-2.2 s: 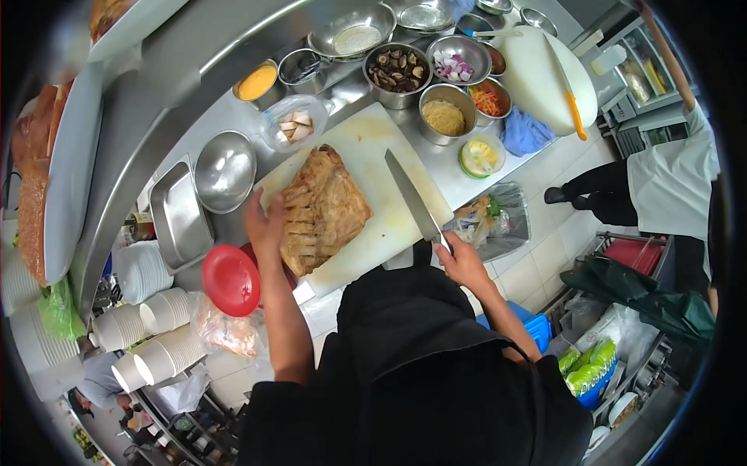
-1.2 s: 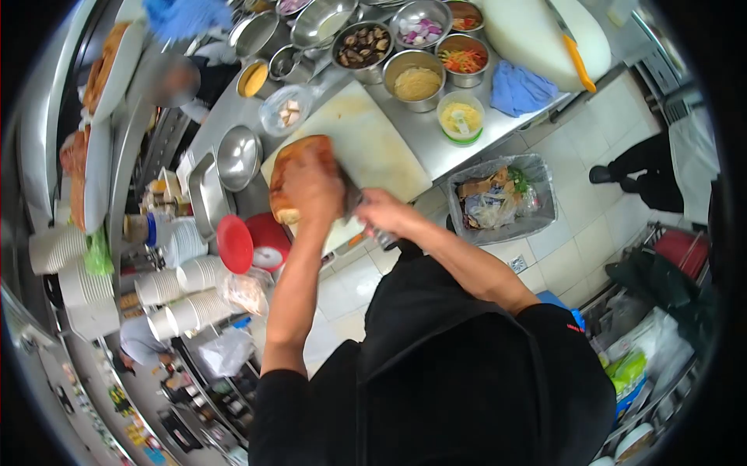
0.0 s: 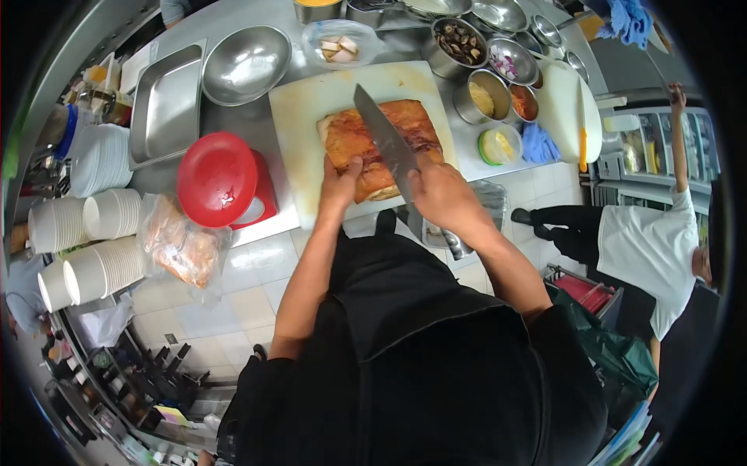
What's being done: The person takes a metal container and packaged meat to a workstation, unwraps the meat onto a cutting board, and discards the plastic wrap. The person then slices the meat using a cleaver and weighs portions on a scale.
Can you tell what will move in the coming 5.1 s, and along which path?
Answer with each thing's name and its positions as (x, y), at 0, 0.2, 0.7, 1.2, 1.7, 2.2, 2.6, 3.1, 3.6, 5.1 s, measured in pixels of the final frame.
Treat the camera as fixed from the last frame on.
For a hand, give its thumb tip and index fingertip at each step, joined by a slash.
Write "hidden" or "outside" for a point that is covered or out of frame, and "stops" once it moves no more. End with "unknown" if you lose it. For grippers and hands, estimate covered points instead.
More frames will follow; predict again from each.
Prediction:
large steel knife: (394, 149) (380, 140) (373, 131) (379, 131) (391, 129) (382, 135) (379, 135) (380, 135) (377, 135) (370, 131)
left hand: (358, 153)/(337, 144) (357, 159)/(331, 151) (356, 157)/(321, 144) (358, 156)/(322, 145) (354, 156)/(325, 149) (355, 157)/(324, 147) (343, 123)/(335, 108) (341, 122)/(331, 110) (341, 121)/(330, 111) (356, 132)/(353, 117)
right hand: (415, 170)/(421, 167) (399, 168)/(406, 165) (396, 169)/(400, 164) (401, 176)/(405, 166) (403, 174)/(406, 165) (399, 176)/(405, 164) (400, 172)/(406, 163) (405, 170)/(409, 163) (402, 168)/(405, 161) (394, 156)/(400, 152)

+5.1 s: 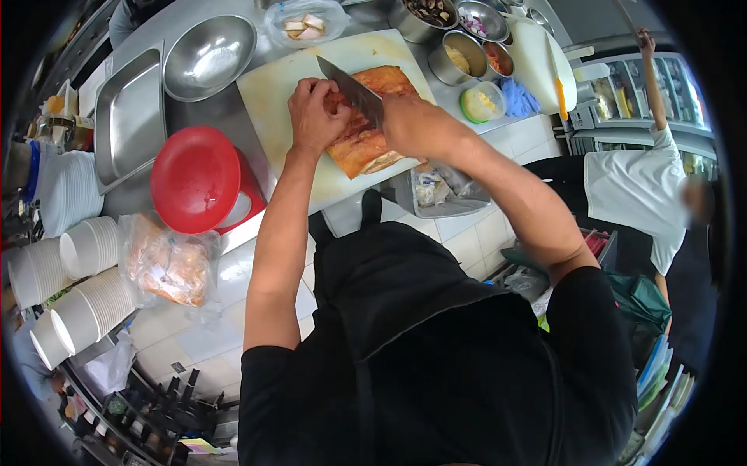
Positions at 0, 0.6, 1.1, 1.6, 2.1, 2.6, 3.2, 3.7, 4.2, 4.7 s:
large steel knife: (360, 96) (355, 97) (342, 91) (352, 92) (349, 102) (376, 130) (395, 97) (411, 106) (419, 130) (404, 118)
large roast pork slab: (369, 120) (374, 120) (376, 117) (372, 117) (380, 112) (378, 115) (390, 71) stops
cut pork belly portion: hidden hidden hidden hidden hidden hidden (335, 135) (326, 123) (336, 141) (331, 145)
left hand: (340, 103)/(334, 88) (339, 102)/(334, 87) (338, 105)/(331, 87) (340, 103)/(330, 90) (340, 104)/(329, 91) (341, 103)/(333, 91) (335, 144)/(283, 125) (350, 143)/(340, 101) (373, 131)/(354, 102) (372, 117)/(368, 102)
right hand: (390, 117)/(395, 113) (382, 106)/(393, 118) (365, 124)/(373, 117) (382, 119)/(389, 125) (376, 134)/(382, 127) (416, 180)/(417, 175) (426, 123)/(422, 120) (433, 134)/(429, 129) (442, 162)/(436, 155) (432, 152)/(425, 148)

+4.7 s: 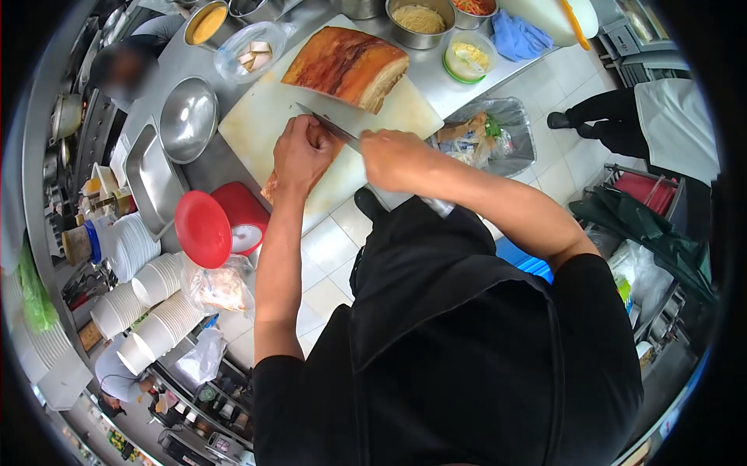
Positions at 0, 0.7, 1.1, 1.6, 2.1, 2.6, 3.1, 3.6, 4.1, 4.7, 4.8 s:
large steel knife: (337, 130) (337, 131) (347, 130) (402, 102) (416, 141) (324, 172) (315, 176) (309, 178) stops
left hand: (321, 133)/(313, 119) (320, 133)/(311, 120) (296, 183)/(276, 164) (363, 127)/(349, 120) (274, 101)/(272, 100) (271, 180)/(261, 164) (283, 186)/(270, 174) (282, 187)/(270, 175) (281, 186)/(270, 175) (281, 187)/(269, 176) (277, 189)/(263, 176)
right hand: (377, 157)/(376, 150) (373, 154)/(373, 148) (389, 158)/(388, 151) (431, 136)/(440, 134) (444, 173)/(453, 174) (365, 194)/(374, 187) (355, 202)/(364, 195) (352, 204)/(357, 195) stops

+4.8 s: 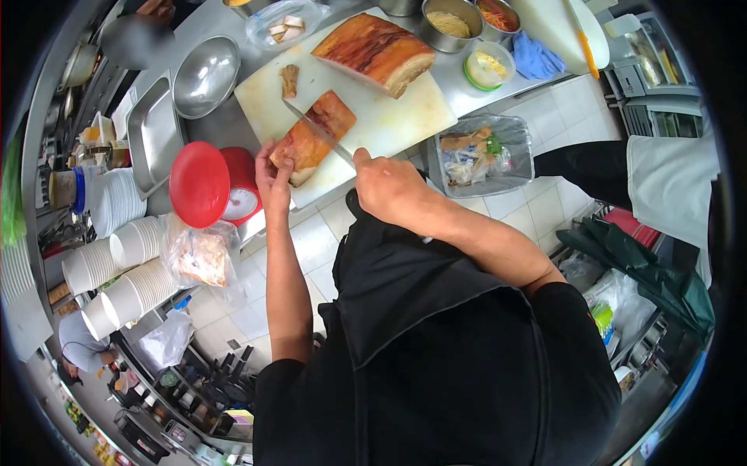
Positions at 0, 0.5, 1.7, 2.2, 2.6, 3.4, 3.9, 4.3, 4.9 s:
large steel knife: (326, 137) (325, 135) (298, 120) (303, 123) (307, 124) (403, 131) (416, 143) (414, 142) (380, 141)
cut pork belly portion: (313, 136) (321, 128) (324, 116) (321, 126) (324, 125) (332, 115) (339, 110) (310, 113) (334, 137)
left hand: (287, 153)/(274, 139) (306, 137)/(303, 124) (309, 136)/(303, 122) (303, 138)/(299, 125) (301, 138)/(296, 123) (287, 107)/(262, 74) (345, 129)/(333, 77) (310, 120)/(296, 78) (344, 129)/(307, 122)
right hand: (368, 173)/(371, 165) (367, 175)/(368, 165) (335, 151)/(342, 156) (337, 154)/(339, 143) (342, 158)/(344, 150) (435, 167)/(439, 161) (442, 169)/(446, 166) (440, 170)/(446, 167) (408, 167)/(414, 163)

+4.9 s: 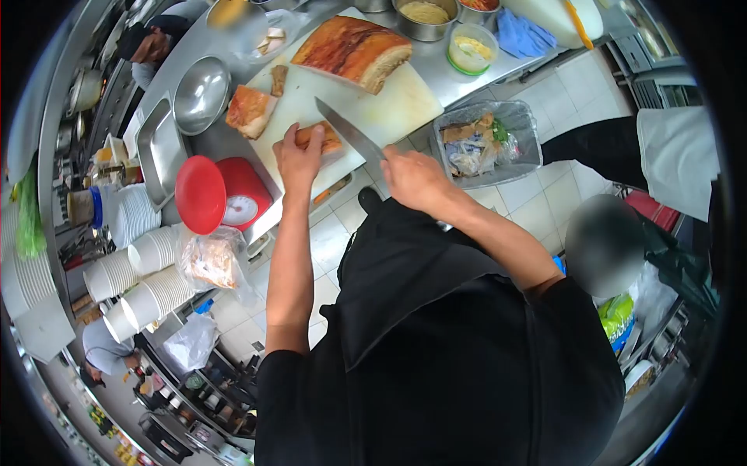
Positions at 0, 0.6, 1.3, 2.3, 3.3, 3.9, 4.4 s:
large steel knife: (356, 139) (317, 103) (341, 138) (344, 146) (313, 145) (312, 138) (314, 144)
cut pork belly portion: (320, 140) (321, 139) (320, 140) (304, 156) (301, 155) (249, 179) (190, 198)
left hand: (326, 131)/(293, 128) (333, 151)/(306, 124) (332, 154)/(306, 125) (322, 163)/(289, 140) (322, 164)/(293, 139) (254, 195)/(246, 156) (204, 198)/(183, 184)
right hand: (385, 162)/(393, 157) (346, 140)/(355, 136) (374, 158)/(378, 155) (374, 163)/(381, 158) (355, 169)/(355, 161) (346, 160)/(346, 150) (345, 157)/(345, 151)

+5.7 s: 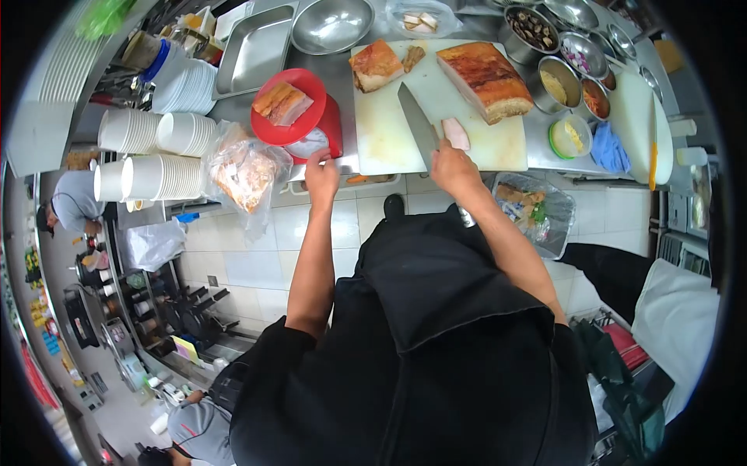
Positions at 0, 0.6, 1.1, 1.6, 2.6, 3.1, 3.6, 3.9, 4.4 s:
large steel knife: (421, 130) (423, 131) (425, 127) (432, 133) (441, 156) (447, 151) stops
cut pork belly portion: (282, 104) (282, 104) (293, 91) (383, 103) (417, 134) (416, 132) (403, 125) (375, 134) (376, 134)
left hand: (326, 157)/(326, 150) (242, 132)/(246, 132) (295, 70)/(276, 83) (338, 104)/(361, 74) (414, 155)/(403, 111) (403, 151)/(401, 103) (409, 142)/(378, 103) (374, 156)/(346, 100) (364, 136)/(350, 104)
right hand: (437, 153)/(444, 150) (438, 152)/(446, 150) (443, 157)/(447, 151) (449, 160)/(450, 155) (460, 181)/(462, 177) (463, 174)/(467, 174) stops

